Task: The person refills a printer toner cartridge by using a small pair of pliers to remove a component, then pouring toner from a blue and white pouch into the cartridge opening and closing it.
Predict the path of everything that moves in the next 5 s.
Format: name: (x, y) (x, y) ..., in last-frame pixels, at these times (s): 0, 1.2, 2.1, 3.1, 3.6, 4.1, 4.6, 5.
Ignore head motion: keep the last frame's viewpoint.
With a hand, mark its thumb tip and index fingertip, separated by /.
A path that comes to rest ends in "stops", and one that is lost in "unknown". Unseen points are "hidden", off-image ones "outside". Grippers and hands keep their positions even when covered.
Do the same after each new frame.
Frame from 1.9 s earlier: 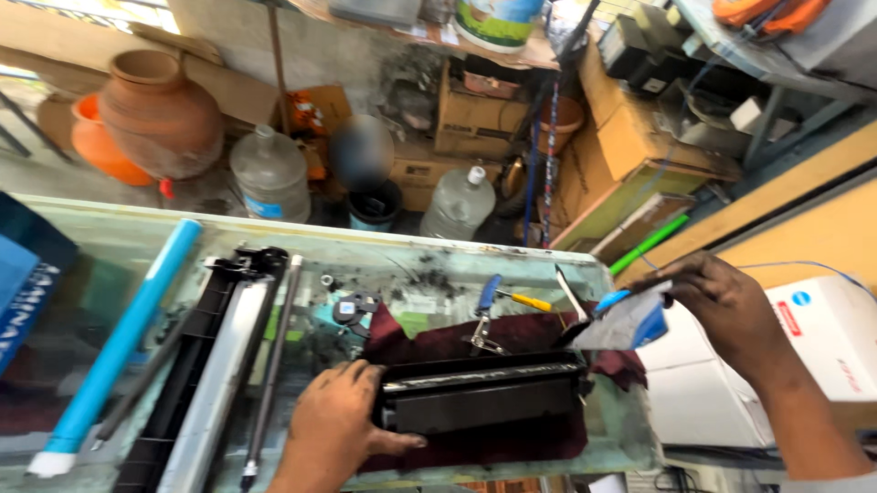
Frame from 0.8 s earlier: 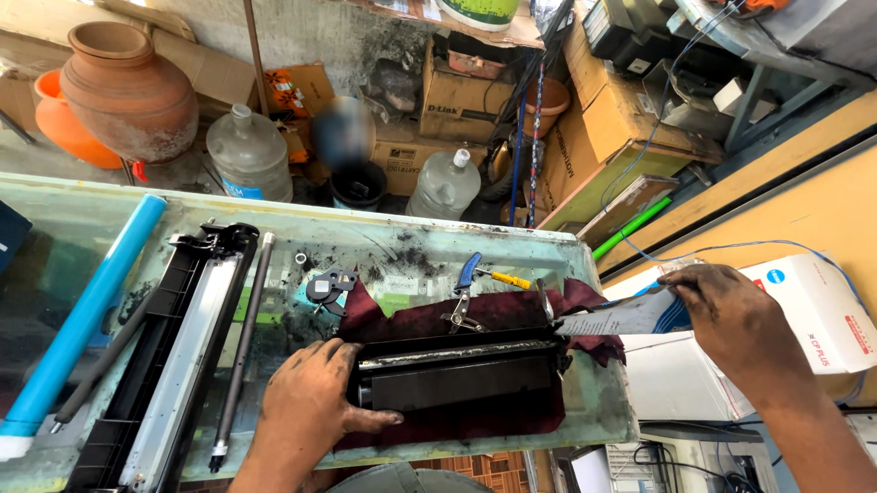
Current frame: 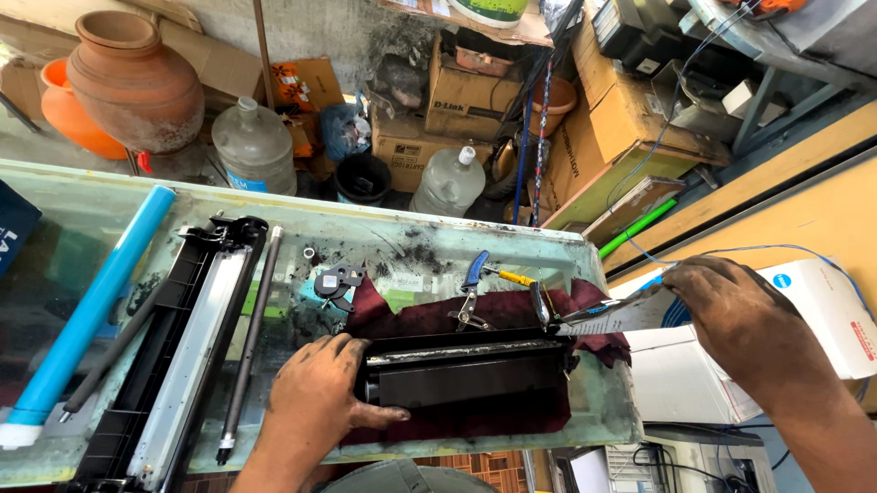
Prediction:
blue and white toner pouch: (632, 310) (622, 303) (618, 302) (606, 300) (600, 300) (592, 301) (579, 299) (568, 298)
right hand: (700, 296)/(677, 275) (693, 297)/(657, 272) (693, 296)/(648, 268) (672, 299)/(633, 270) (667, 298)/(630, 272) (657, 296)/(617, 271) (642, 296)/(599, 273) (629, 292)/(587, 268)

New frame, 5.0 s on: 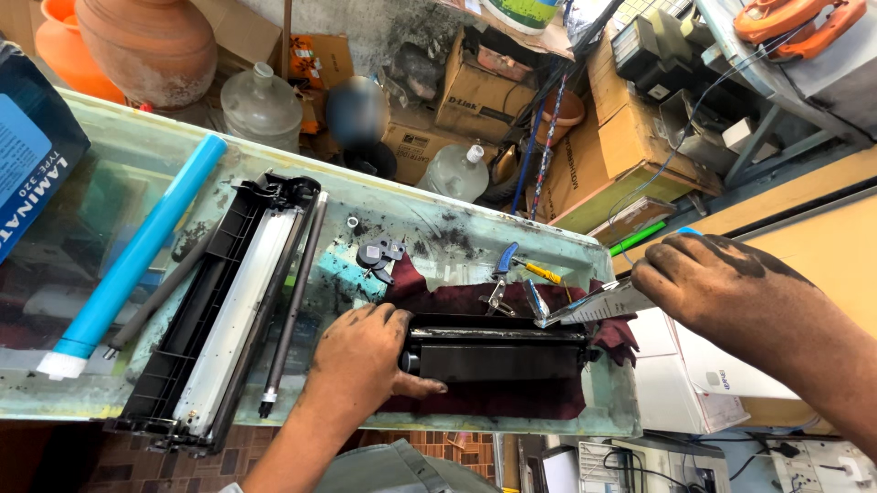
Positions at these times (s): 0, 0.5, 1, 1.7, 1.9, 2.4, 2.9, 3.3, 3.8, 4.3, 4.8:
blue and white toner pouch: (615, 296) (602, 294) (590, 293) (565, 294) (560, 293) (547, 296) (529, 298) (517, 299) (501, 301) (488, 299) (470, 305)
right hand: (677, 295)/(639, 269) (663, 289)/(630, 267) (661, 282)/(619, 257) (637, 282)/(590, 255) (631, 278)/(585, 254) (611, 276)/(577, 259) (592, 286)/(565, 272) (582, 295)/(552, 274) (566, 291)/(525, 267) (555, 284)/(513, 264) (535, 294)/(484, 265)

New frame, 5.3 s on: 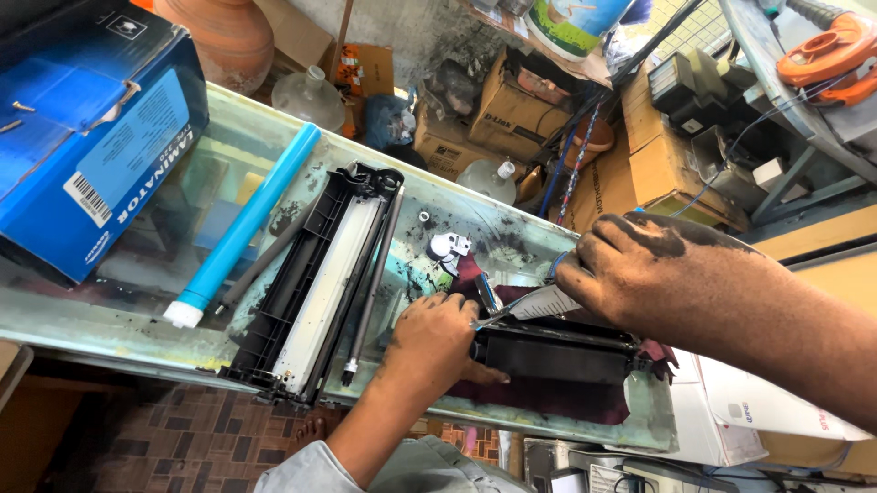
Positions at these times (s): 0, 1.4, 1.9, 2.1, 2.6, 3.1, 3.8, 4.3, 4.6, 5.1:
blue and white toner pouch: (551, 299) (549, 296) (562, 300) (567, 302) (590, 303) (603, 306) (620, 308) (637, 309) (651, 310) (673, 311)
right hand: (614, 300)/(578, 273) (615, 292)/(566, 262) (631, 294)/(578, 266) (624, 299)/(579, 265) (657, 291)/(615, 269) (670, 293)/(622, 268) (686, 297)/(635, 272) (704, 298)/(647, 270) (716, 298)/(665, 270) (745, 301)/(690, 275)

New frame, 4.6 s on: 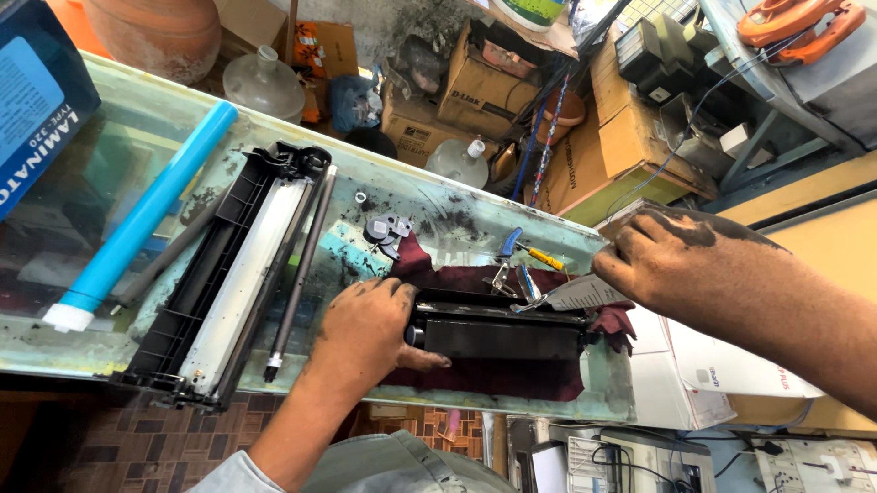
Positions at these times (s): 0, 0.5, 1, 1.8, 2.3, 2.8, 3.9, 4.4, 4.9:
blue and white toner pouch: (592, 289) (616, 289) (621, 294) (636, 289) (634, 289) (628, 287) (665, 292) (654, 307) (623, 304)
left hand: (443, 370)/(407, 301) (445, 370)/(407, 304) (445, 370)/(406, 304) (444, 371)/(409, 302) (444, 372)/(408, 299) (442, 372)/(406, 301) (446, 370)/(407, 302) (439, 364)/(412, 296) (448, 359)/(409, 282)
right hand: (655, 273)/(605, 247) (685, 274)/(631, 251) (688, 285)/(627, 257) (703, 284)/(653, 263) (703, 281)/(656, 260) (700, 286)/(650, 263) (743, 275)/(713, 252) (718, 308)/(717, 299) (681, 298)/(676, 295)

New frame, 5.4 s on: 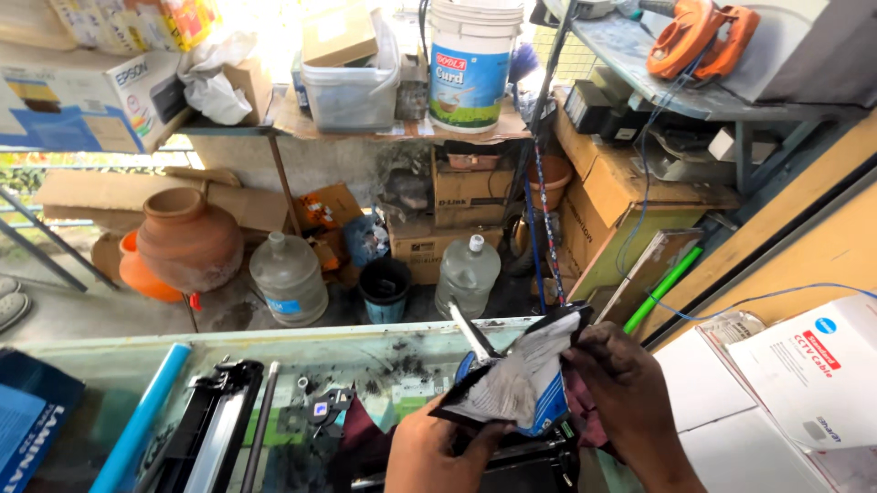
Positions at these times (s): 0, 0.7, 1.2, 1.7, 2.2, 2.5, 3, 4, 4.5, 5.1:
blue and white toner pouch: (518, 379) (497, 346) (505, 339) (558, 349) (602, 387) (589, 384) (577, 378) (551, 372) (534, 375) (519, 379)
left hand: (504, 432)/(492, 390) (487, 387)/(482, 382) (498, 392)/(495, 378) (485, 408)/(475, 375) (551, 398)/(537, 345) (537, 398)/(513, 386) (528, 392)/(506, 396) (502, 405)/(488, 408) (487, 411)/(465, 418) (469, 420)/(454, 423)
right hand: (571, 356)/(576, 355) (534, 401)/(521, 372) (524, 401)/(522, 378) (582, 397)/(585, 378) (654, 404)/(650, 387) (645, 396)/(645, 374) (643, 392)/(641, 355) (590, 388)/(582, 371) (580, 385)/(573, 365) (565, 389)/(557, 365)

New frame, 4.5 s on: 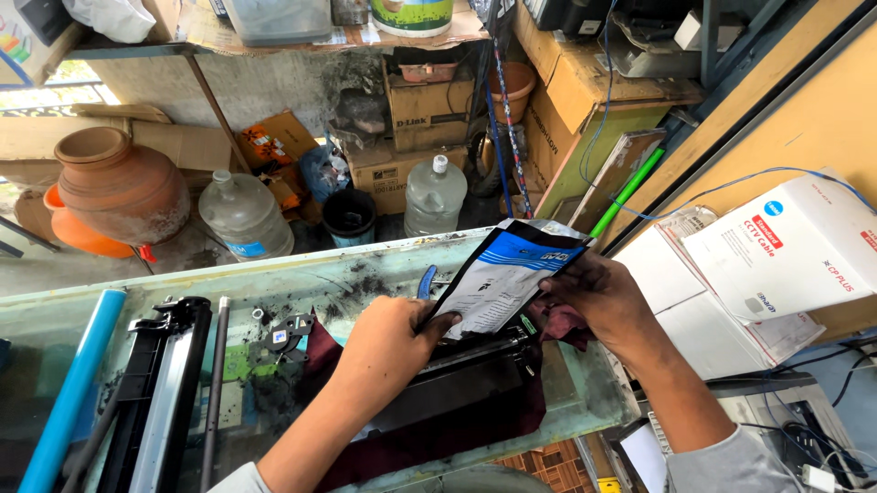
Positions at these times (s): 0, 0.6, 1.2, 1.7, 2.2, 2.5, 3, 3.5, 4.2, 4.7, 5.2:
blue and white toner pouch: (502, 282) (486, 287) (480, 287) (473, 289) (461, 291) (452, 292) (439, 298) (439, 304) (437, 300) (430, 304) (414, 306)
left hand: (455, 320)/(435, 329) (437, 330)/(423, 335) (433, 334)/(425, 333) (423, 335)/(420, 329) (413, 341)/(408, 338) (406, 345)/(401, 339) (392, 351)/(389, 343) (419, 336)/(411, 327) (421, 331)/(415, 319) (410, 336)/(405, 321) (399, 341)/(394, 325)
right hand: (548, 287)/(541, 269) (534, 292)/(525, 270) (523, 295)/(514, 276) (518, 295)/(507, 272) (507, 294)/(498, 278) (498, 296)/(487, 280) (489, 297)/(477, 280) (483, 307)/(471, 294) (473, 313)/(467, 292) (468, 312)/(462, 295) (453, 313)/(446, 296)

